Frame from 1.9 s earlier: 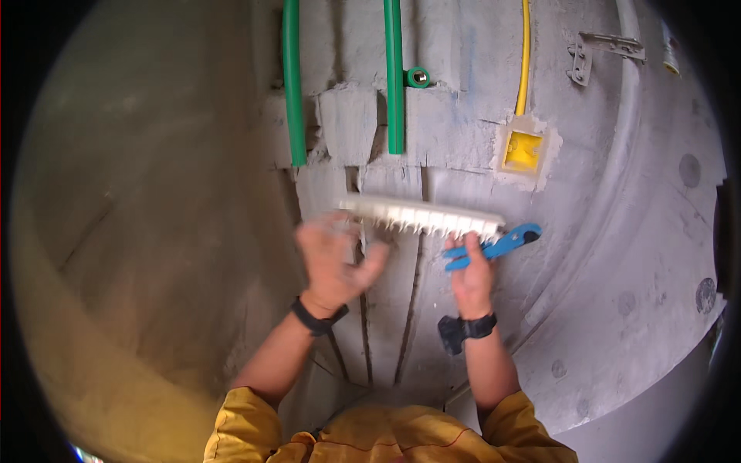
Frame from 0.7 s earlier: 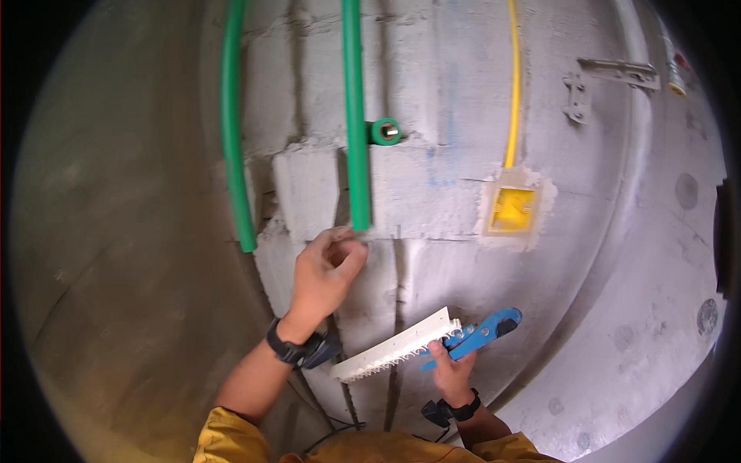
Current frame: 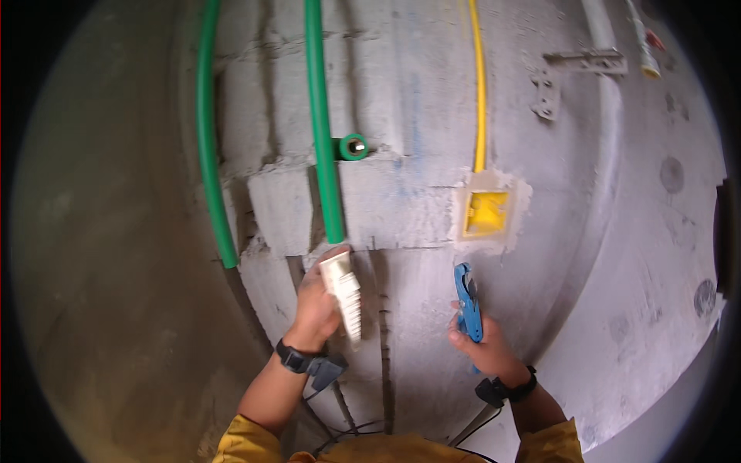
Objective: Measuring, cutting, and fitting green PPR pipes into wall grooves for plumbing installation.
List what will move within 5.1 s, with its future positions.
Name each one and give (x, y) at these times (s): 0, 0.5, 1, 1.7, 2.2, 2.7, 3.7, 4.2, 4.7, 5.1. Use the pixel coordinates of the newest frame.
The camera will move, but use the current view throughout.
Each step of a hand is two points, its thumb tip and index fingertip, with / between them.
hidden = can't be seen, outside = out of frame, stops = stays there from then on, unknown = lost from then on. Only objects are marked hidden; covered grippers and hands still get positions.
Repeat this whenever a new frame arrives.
white plastic pipe clip strip: (345, 294) (324, 299) (328, 308) (330, 305) (367, 310) (381, 305) (368, 288) (367, 281) (363, 284) (372, 284)
blue pipe cutter: (469, 307) (400, 260) (372, 266) (362, 264) (359, 261) (381, 264) (379, 255) (388, 252) (390, 256) (396, 256)
green PPR pipe: (321, 122) (295, 135) (280, 135) (272, 135) (277, 135) (310, 127) (312, 129) (309, 111) (318, 116) (316, 110)
left hand: (340, 257)/(347, 250) (317, 265)/(327, 259) (326, 277)/(334, 272) (326, 279)/(328, 271) (348, 266)/(339, 250) (361, 267)/(346, 253) (346, 263)/(332, 249) (342, 253)/(333, 242) (349, 263)/(336, 249) (351, 260)/(337, 249)
right hand: (450, 334)/(453, 311) (427, 283)/(419, 252) (409, 282)/(379, 245) (406, 280)/(367, 255) (402, 276)/(357, 254) (425, 283)/(382, 232) (407, 268)/(379, 243) (395, 278)/(400, 253) (407, 281)/(399, 251) (404, 280)/(413, 256)

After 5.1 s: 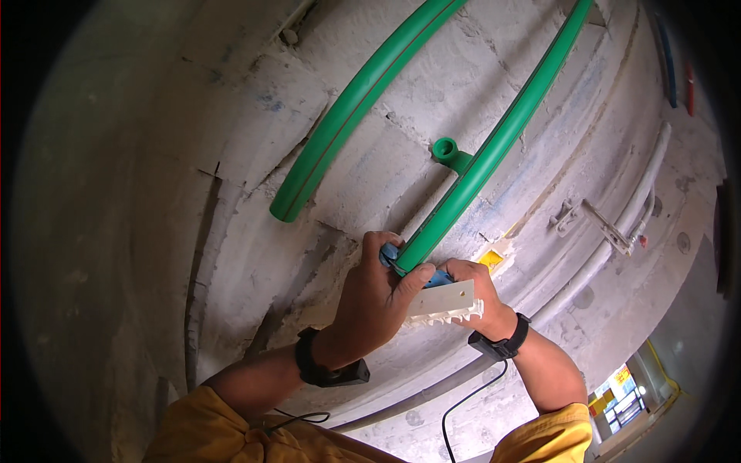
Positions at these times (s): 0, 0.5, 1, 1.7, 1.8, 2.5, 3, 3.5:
white plastic pipe clip strip: (440, 303) (442, 298) (374, 315) (499, 292) (508, 285) (536, 360) (556, 375) (565, 374)
blue pipe cutter: (426, 272) (425, 269) (412, 284) (392, 320) (401, 306) (438, 306) (424, 309) (448, 329)
green PPR pipe: (507, 134) (495, 145) (462, 165) (556, 187) (564, 191) (583, 218) (596, 226) (599, 217)
left hand: (422, 270)/(399, 247) (432, 262)/(402, 239) (392, 267)/(402, 224) (515, 267)/(485, 255) (517, 274)/(488, 256) (545, 302)/(511, 275) (557, 312)/(518, 290) (556, 302)/(522, 285)
right hand: (428, 298)/(443, 281) (432, 294)/(450, 282) (415, 312)/(424, 303) (382, 335)/(391, 288) (393, 318)/(408, 277) (439, 310)/(466, 268) (413, 288)/(462, 270) (449, 372)/(471, 278)

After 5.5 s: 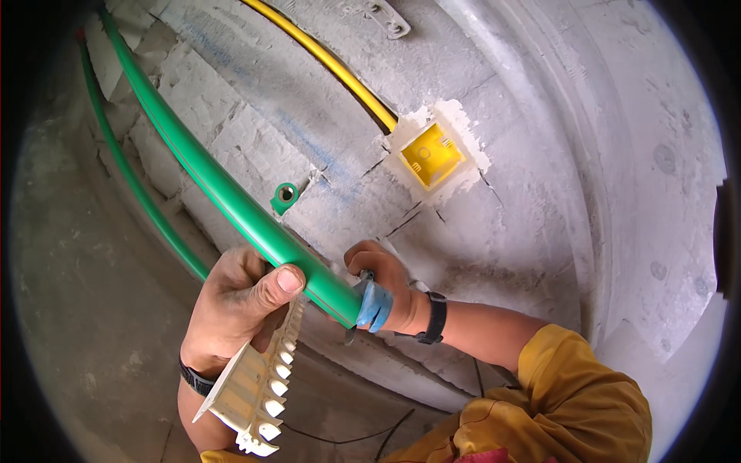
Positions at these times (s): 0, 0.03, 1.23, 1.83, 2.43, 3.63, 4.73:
white plastic pipe clip strip: (255, 382) (255, 382) (310, 319) (378, 309) (368, 277) (358, 260) (342, 270)
blue pipe cutter: (372, 300) (371, 301) (425, 249) (414, 300) (402, 264) (382, 273) (367, 270)
green PPR pipe: (208, 176) (208, 176) (225, 175) (263, 205) (266, 211) (265, 219) (247, 200)
green PPR pipe: (123, 167) (123, 167) (123, 167) (123, 167) (123, 167) (123, 167) (248, 271)
left hand: (292, 265)/(304, 280) (292, 266)/(304, 281) (302, 260)/(305, 257) (321, 290)/(309, 270) (286, 266)/(291, 236) (321, 289)/(303, 248) (287, 302)/(278, 297)
right hand: (330, 300)/(350, 268) (331, 296)/(350, 266) (412, 288)/(409, 269) (387, 315)/(394, 293) (380, 260)/(386, 242) (399, 265)/(378, 247) (386, 256)/(354, 250)

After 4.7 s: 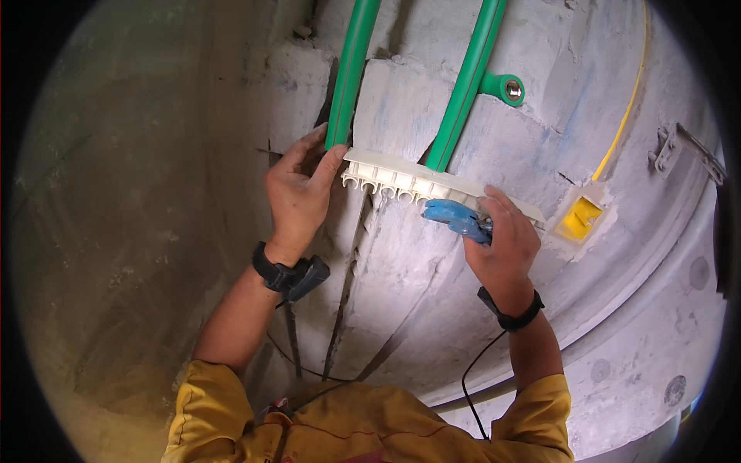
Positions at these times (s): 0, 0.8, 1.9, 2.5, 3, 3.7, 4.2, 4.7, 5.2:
white plastic pipe clip strip: (434, 189) (433, 187) (430, 185) (435, 189) (440, 195) (505, 291) hidden outside (392, 39)
blue pipe cutter: (459, 219) (449, 219) (460, 218) (451, 219) (446, 225) (511, 342) outside outside outside
green PPR pipe: (351, 69) (359, 43) (367, 22) (361, 33) outside outside outside outside outside
left hand: (342, 147)/(328, 127) (343, 152)/(333, 135) (314, 147)/(336, 137) (345, 154)/(336, 138) (331, 155)/(321, 137) (319, 152)/(307, 139) (303, 163)/(284, 154) (289, 172)/(265, 167) (305, 170)/(278, 164)
right hand: (480, 227)/(484, 198) (472, 228)/(479, 200) (473, 224)/(478, 199) (473, 230)/(480, 199) (466, 233)/(472, 203) (483, 338)/(506, 323) outside outside outside

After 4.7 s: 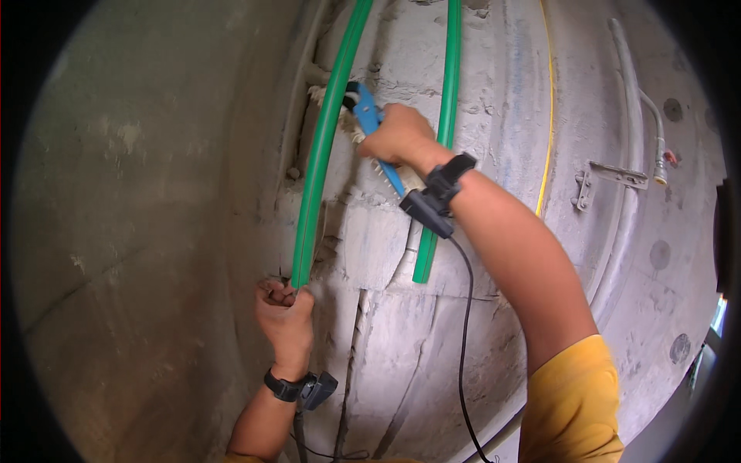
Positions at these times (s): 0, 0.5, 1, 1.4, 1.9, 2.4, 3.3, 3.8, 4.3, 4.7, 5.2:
white plastic pipe clip strip: (368, 145) (364, 178) stops
blue pipe cutter: (373, 127) (399, 130) (377, 427) (394, 408) (372, 302) (353, 300) (356, 293) (368, 300) (378, 301) stops
green PPR pipe: (323, 139) (330, 139) (339, 155) (343, 162) (338, 161) (332, 168) (342, 150) (345, 163) (364, 149) (352, 147) (353, 138)
left hand: (298, 288)/(280, 285) (311, 286)/(290, 282) (323, 286)/(299, 285) (328, 288)/(312, 279) (322, 297)/(306, 293) (314, 308)/(286, 308) (347, 297)/(314, 267) (346, 299)/(315, 271) (349, 305)/(324, 272) (339, 295)/(318, 269) (348, 298)/(323, 270)
right hand: (372, 146)/(385, 140) (387, 143)/(402, 138) (374, 437)/(355, 436) (402, 430)/(380, 413) (395, 317)/(353, 283) (384, 313)/(335, 282) (384, 307)/(335, 279) (417, 320)/(369, 270) (416, 334)/(373, 283) (413, 332)/(375, 290) (416, 319)/(377, 278)

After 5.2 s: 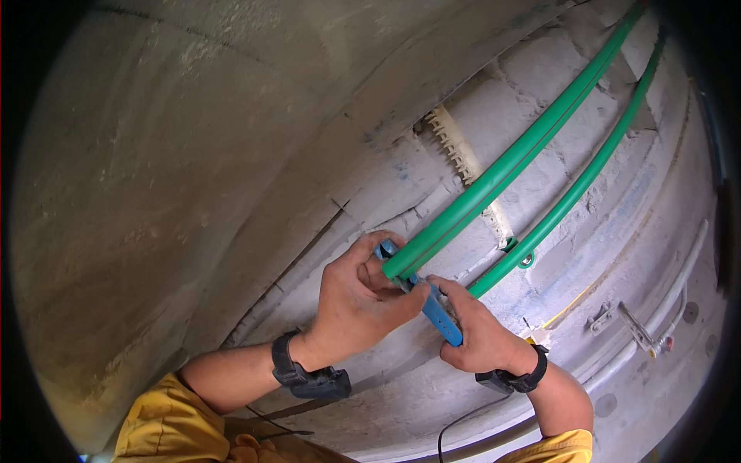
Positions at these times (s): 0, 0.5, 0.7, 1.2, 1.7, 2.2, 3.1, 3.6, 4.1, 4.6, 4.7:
blue pipe cutter: (426, 299) (435, 309) (433, 302) (427, 297) (420, 290) (415, 281) (389, 315) (383, 307) (391, 299) (335, 387) (341, 393)
green PPR pipe: (527, 150) (537, 156) (527, 148) (524, 148) (490, 181) (455, 208) (475, 218) (574, 272) (578, 241) (538, 142) (538, 142)
left hand: (421, 291)/(408, 244) (425, 292)/(412, 254) (420, 286)/(404, 249) (419, 276)/(404, 247) (415, 263)/(401, 241) (417, 257)/(406, 237) (440, 238)/(439, 230) (501, 326)/(488, 287) (492, 321)/(468, 285) (491, 174)/(521, 170) (487, 170)/(515, 176)
right hand: (446, 341)/(434, 280) (444, 343)/(440, 311) (444, 334)/(442, 303) (422, 323)/(442, 310) (422, 314)/(448, 314) (422, 309)/(449, 314) (387, 350)/(398, 345) (341, 305)/(401, 284) (373, 276)/(389, 280) (309, 397)/(324, 380) (315, 404)/(331, 385)

